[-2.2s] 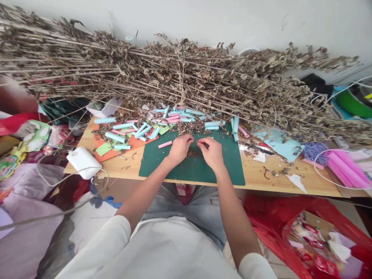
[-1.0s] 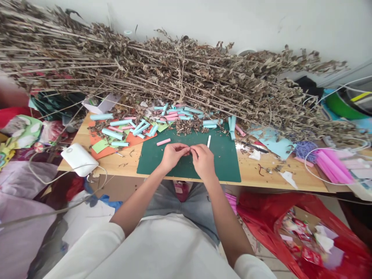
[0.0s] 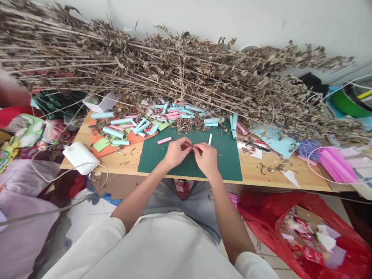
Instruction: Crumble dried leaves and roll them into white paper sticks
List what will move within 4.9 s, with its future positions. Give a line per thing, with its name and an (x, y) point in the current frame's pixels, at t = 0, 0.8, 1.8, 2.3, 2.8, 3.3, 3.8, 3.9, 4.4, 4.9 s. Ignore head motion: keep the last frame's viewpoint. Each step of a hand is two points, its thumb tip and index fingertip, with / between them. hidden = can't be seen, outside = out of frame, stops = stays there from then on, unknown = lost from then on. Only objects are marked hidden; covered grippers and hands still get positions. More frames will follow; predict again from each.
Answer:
dried leaf sprig: hidden hidden hidden (175, 98) (190, 136) (191, 137) (192, 135) (190, 136) (192, 140) (192, 139)
left hand: (191, 148)/(192, 147) (184, 132)/(186, 128) (181, 114)/(182, 114) (179, 99)/(176, 101) (188, 138)/(191, 138) (189, 138)/(191, 140) (190, 137)/(192, 135) (190, 136)/(191, 134) (193, 141)/(191, 141) (192, 140)/(192, 142)
right hand: (194, 148)/(191, 148) (197, 147)/(193, 146) (198, 148)/(193, 148) (196, 148)/(192, 148) (196, 137)/(198, 126) (193, 137)/(194, 135) (192, 140)/(194, 134) (191, 140)/(194, 133) (193, 143)/(194, 136) (194, 142)/(191, 140)

